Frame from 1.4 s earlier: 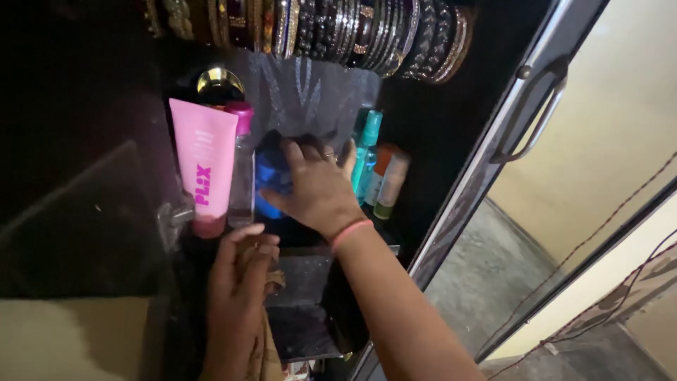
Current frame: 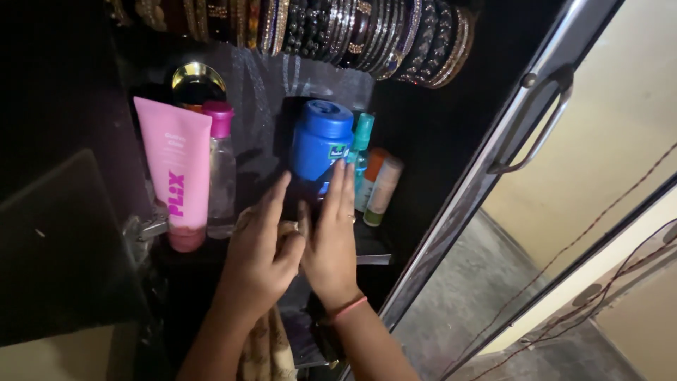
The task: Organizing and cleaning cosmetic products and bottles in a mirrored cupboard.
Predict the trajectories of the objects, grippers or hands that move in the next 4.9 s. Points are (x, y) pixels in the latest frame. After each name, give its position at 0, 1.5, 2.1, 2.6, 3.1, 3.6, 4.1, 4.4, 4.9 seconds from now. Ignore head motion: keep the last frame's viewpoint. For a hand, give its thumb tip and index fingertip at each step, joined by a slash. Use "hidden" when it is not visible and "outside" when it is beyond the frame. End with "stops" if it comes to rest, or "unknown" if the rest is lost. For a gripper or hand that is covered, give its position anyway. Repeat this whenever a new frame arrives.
beige printed cloth: (264, 333) (180, 268) (191, 271) (336, 348) (337, 343) (195, 239) (173, 255) (220, 282) (302, 329)
blue coconut oil jar: (322, 148) (308, 141) stops
pink Plix tube: (178, 171) (164, 163) (198, 174) (388, 187) (394, 194) (391, 186) stops
clear bottle with pink cap: (221, 175) (221, 175) (221, 175) (221, 175) (221, 175) (221, 175) (233, 175) (336, 187) (353, 178)
left hand: (299, 233)/(285, 178) (196, 253)/(172, 213) (208, 280)/(159, 226) (365, 253)/(359, 211) (374, 266)/(368, 211) (216, 228)/(181, 189) (217, 243)/(199, 201) (299, 249)/(281, 212) (331, 224)/(328, 201)
right hand: (301, 206)/(345, 161) (177, 194)/(200, 183) (187, 211)/(211, 215) (377, 212)/(394, 218) (380, 227)/(430, 200) (226, 201)/(247, 160) (201, 220)/(233, 190) (291, 219)/(329, 226) (326, 219)/(374, 186)

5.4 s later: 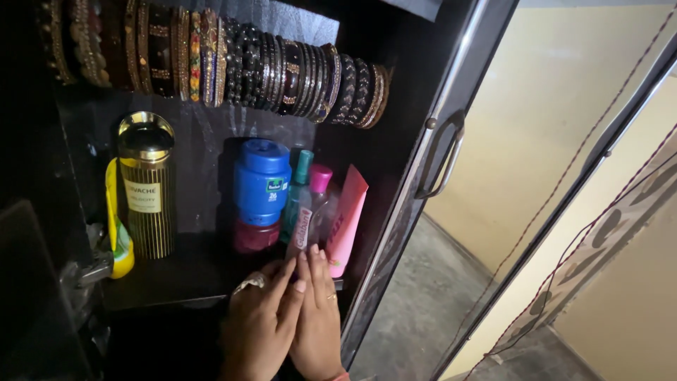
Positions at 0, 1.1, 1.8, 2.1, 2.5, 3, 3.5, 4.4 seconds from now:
beige printed cloth: (250, 284) (147, 308) (145, 316) (150, 312) (158, 312) outside outside (106, 365)
black and gold perfume can: (146, 188) (146, 188) (131, 201) (145, 200) (159, 198) (166, 199) (162, 202) (123, 199)
yellow tube: (116, 220) (116, 220) (116, 220) (116, 220) (116, 220) (116, 217) (114, 204) (157, 175)
left hand: (301, 283)/(294, 257) (194, 285)/(162, 255) (175, 296)/(128, 269) (177, 294)/(131, 267) (171, 295)/(126, 265) (166, 267)/(113, 245) (164, 258)/(120, 235) (181, 316)/(130, 288)
right hand: (296, 289)/(305, 253) (193, 282)/(211, 236) (137, 259)/(174, 219) (134, 259)/(182, 219) (131, 251)/(190, 222) (143, 254)/(192, 225) (136, 262)/(178, 227) (135, 271)/(153, 208)

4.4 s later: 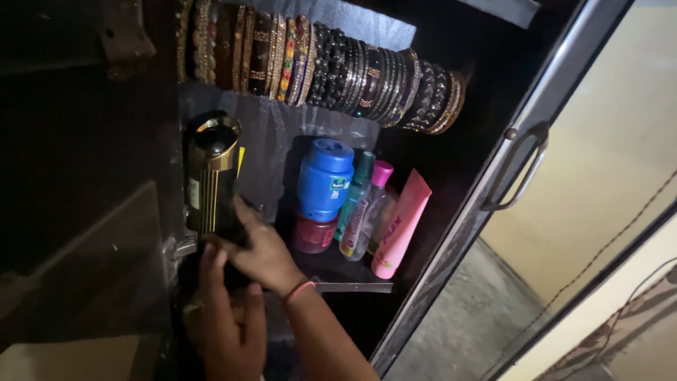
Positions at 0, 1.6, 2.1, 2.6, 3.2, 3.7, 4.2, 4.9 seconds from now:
beige printed cloth: (197, 317) outside outside outside outside outside outside outside
left hand: (257, 286)/(219, 254) outside outside outside outside outside outside outside
right hand: (218, 243)/(233, 191) outside outside outside outside outside outside outside

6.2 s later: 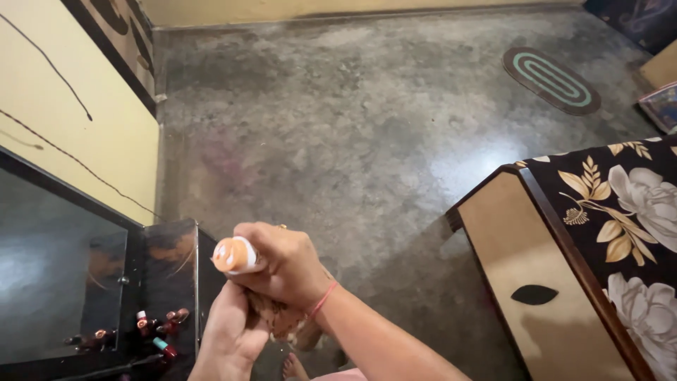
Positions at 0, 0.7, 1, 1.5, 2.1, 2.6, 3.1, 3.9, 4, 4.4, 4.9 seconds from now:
beige printed cloth: (273, 312) (199, 271) (179, 263) (200, 237) (274, 307) (301, 326) (293, 349) (268, 350) (266, 349) (212, 268) (243, 254)
white and orange Pond's powder bottle: (239, 257) (189, 315) (195, 297) (205, 270) (265, 218) (281, 257) (276, 307) (276, 283) (284, 280) (242, 298) hidden
left hand: (245, 264)/(265, 254) (209, 261)/(203, 234) (164, 241)/(161, 228) (196, 201)/(208, 191) (263, 254)/(223, 211) (277, 296)/(284, 259) (255, 363)/(306, 320) (238, 274)/(275, 272) (237, 278)/(272, 272) (225, 260)/(220, 253) (245, 264)/(233, 227)
right hand: (226, 274)/(235, 240) (172, 315)/(183, 301) (219, 232)/(217, 270) (207, 240)/(201, 276) (276, 186)/(245, 191) (264, 191)/(260, 210) (270, 254)/(252, 265) (239, 280)/(250, 270) (248, 275)/(261, 262) (222, 307)/(231, 280) (225, 291)/(227, 271)

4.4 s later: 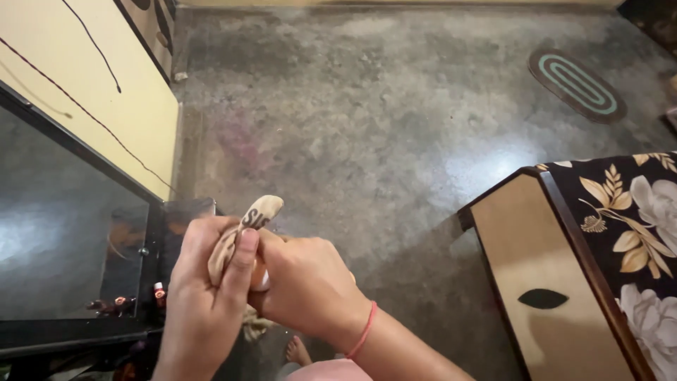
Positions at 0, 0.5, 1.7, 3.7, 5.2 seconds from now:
beige printed cloth: (235, 246) (266, 234) (286, 310) hidden hidden
white and orange Pond's powder bottle: (260, 278) hidden (273, 250) hidden hidden
left hand: (249, 239)/(243, 232) (268, 244)/(257, 207) (238, 258)/(285, 254) unknown
right hand: (241, 285)/(251, 260) (244, 270)/(246, 250) (275, 182)/(262, 188) unknown

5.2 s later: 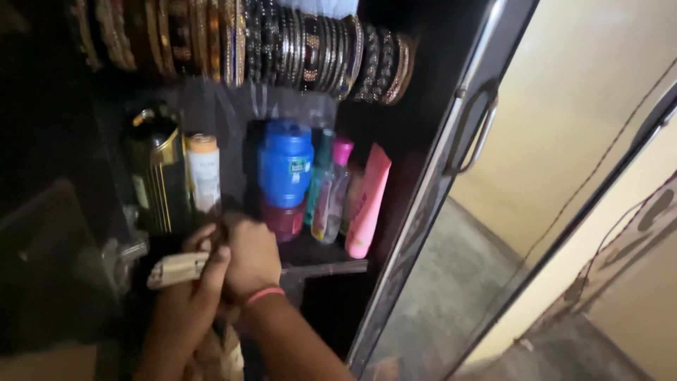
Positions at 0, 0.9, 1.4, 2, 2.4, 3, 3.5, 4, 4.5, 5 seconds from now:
beige printed cloth: (201, 296) outside outside outside outside outside outside outside outside outside
red lip tint with teal cap: outside outside outside outside outside outside outside outside (337, 316) (234, 237)
left hand: (225, 253)/(217, 234) outside unknown
right hand: (215, 235)/(221, 228) outside outside outside outside outside outside outside (317, 326)/(324, 300) (222, 245)/(231, 227)

